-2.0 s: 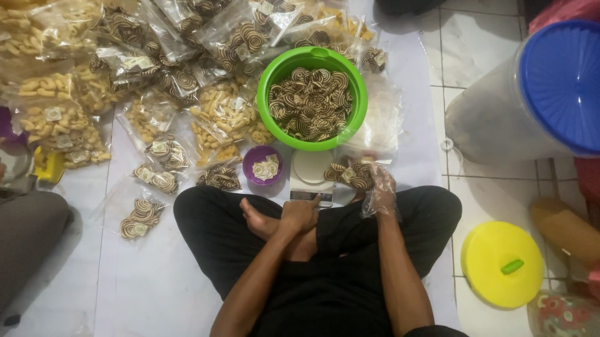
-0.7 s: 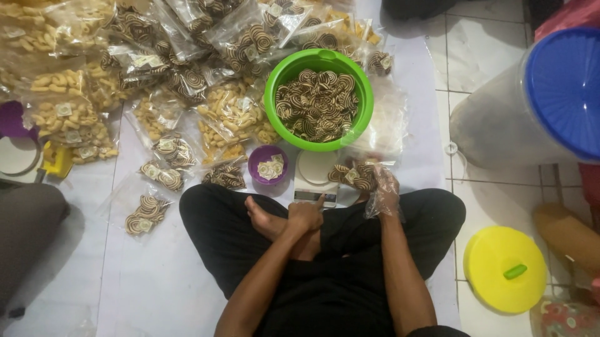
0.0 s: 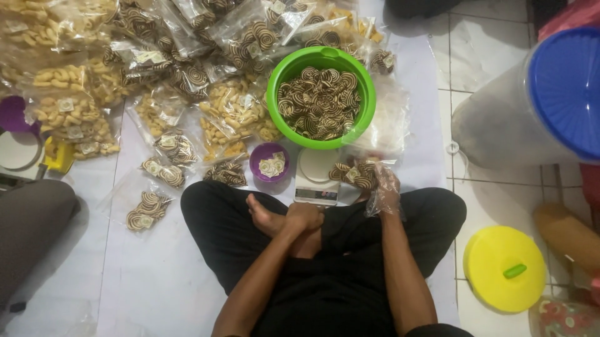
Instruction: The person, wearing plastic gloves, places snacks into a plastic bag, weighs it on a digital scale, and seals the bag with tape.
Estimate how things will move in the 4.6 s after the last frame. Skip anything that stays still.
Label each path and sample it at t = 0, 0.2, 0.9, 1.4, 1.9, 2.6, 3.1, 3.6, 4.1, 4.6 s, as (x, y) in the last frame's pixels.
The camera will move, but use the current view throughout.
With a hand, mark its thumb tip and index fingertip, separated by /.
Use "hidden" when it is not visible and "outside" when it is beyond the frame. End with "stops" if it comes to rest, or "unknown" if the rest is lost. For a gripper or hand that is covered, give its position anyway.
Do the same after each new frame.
left hand: (323, 212)/(317, 215) (324, 212)/(318, 215) (321, 192)/(319, 179) (321, 169)/(301, 158) (323, 172)/(304, 157) (346, 177)/(329, 169) (336, 179)/(322, 148) (327, 193)/(322, 180) (333, 210)/(329, 208) (330, 210)/(327, 207)
right hand: (371, 167)/(378, 164) (377, 161)/(381, 164) (379, 160)/(383, 162) (376, 167)/(380, 166) (382, 165)/(386, 164) (388, 167)/(390, 167) (385, 159)/(391, 162) (382, 165)/(384, 163) (380, 157)/(385, 160) (381, 161)/(384, 163)

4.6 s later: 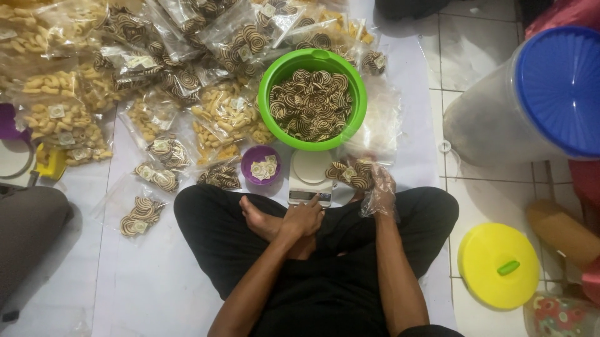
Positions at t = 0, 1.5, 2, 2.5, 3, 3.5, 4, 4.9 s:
right hand: (372, 162)/(375, 164) (373, 162)/(377, 165) (370, 159)/(373, 161) (370, 159)/(373, 162) (366, 158)/(368, 160) (367, 178)/(373, 166) (372, 160)/(378, 162) (371, 161)/(376, 164)

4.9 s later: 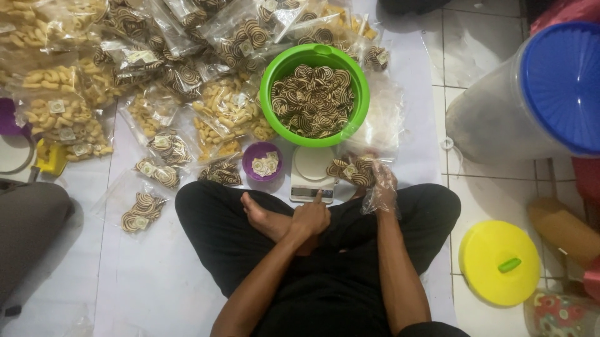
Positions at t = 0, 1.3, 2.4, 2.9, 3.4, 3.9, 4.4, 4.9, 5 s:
left hand: (326, 211)/(321, 208) (325, 212)/(321, 206) (327, 211)/(323, 204) (328, 210)/(324, 203) (328, 211)/(323, 208) (315, 196)/(315, 173) (317, 207)/(323, 194) stops

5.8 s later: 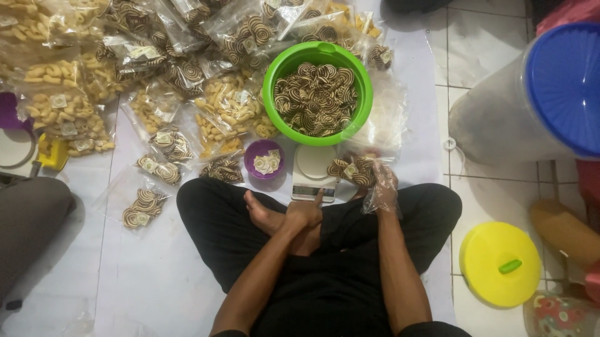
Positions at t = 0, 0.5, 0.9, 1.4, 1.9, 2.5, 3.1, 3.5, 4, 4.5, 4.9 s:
right hand: (374, 156)/(376, 157) (376, 156)/(379, 158) (371, 154)/(375, 156) (377, 155)/(378, 157) (372, 158)/(372, 159) (371, 158)/(371, 160) (373, 157)/(374, 159) (373, 158)/(374, 159) (373, 158)/(376, 159) (373, 173)/(374, 164) (371, 160)/(371, 162)

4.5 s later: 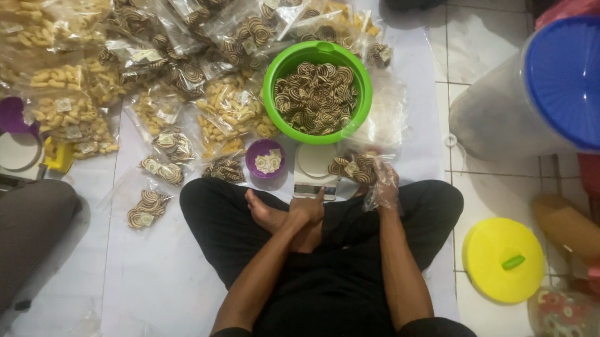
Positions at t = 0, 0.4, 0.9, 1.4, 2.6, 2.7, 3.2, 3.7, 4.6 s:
white digital kitchen scale: (317, 171) (317, 171) (317, 171) (317, 171) (333, 174) (329, 175) (320, 181) (314, 180) (290, 153)
clear plastic bag of spiral snacks: (355, 168) (356, 169) (356, 170) (356, 170) (361, 169) (362, 169) (374, 169) stops
left hand: (321, 208)/(324, 192) (321, 208)/(327, 197) (323, 207)/(326, 205) (323, 188)/(323, 163) (334, 177)/(319, 168) (331, 179)/(315, 170) (310, 190)/(300, 174) (303, 194)/(291, 171) (273, 166)/(273, 154)
right hand: (375, 171)/(376, 163) (373, 158)/(374, 160) (376, 156)/(375, 158) (377, 156)/(376, 158) (386, 157)/(389, 156) (388, 158)/(392, 157) (399, 159)/(400, 158) (399, 161)/(400, 158) (390, 158)/(391, 159)

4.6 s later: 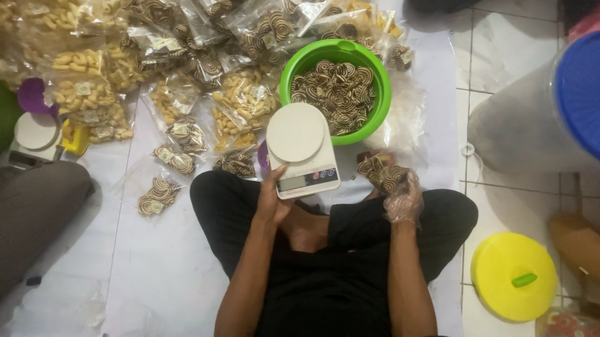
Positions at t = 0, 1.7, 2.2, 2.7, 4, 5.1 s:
white digital kitchen scale: (303, 152) (310, 169) (309, 177) (312, 180) (335, 143) (331, 146)
clear plastic bag of spiral snacks: (383, 174) (306, 250) (306, 251) (318, 241) (336, 232) (322, 225)
left hand: (285, 164)/(285, 152) (265, 183)/(337, 170) (269, 178)/(323, 175) (276, 177)/(279, 180) (301, 159)/(304, 149) (302, 163)/(310, 151)
right hand: (404, 163)/(404, 164) (319, 237)/(320, 220) (318, 235)/(320, 226) (328, 235)/(312, 217) (357, 231)/(350, 230) (337, 217)/(327, 204)

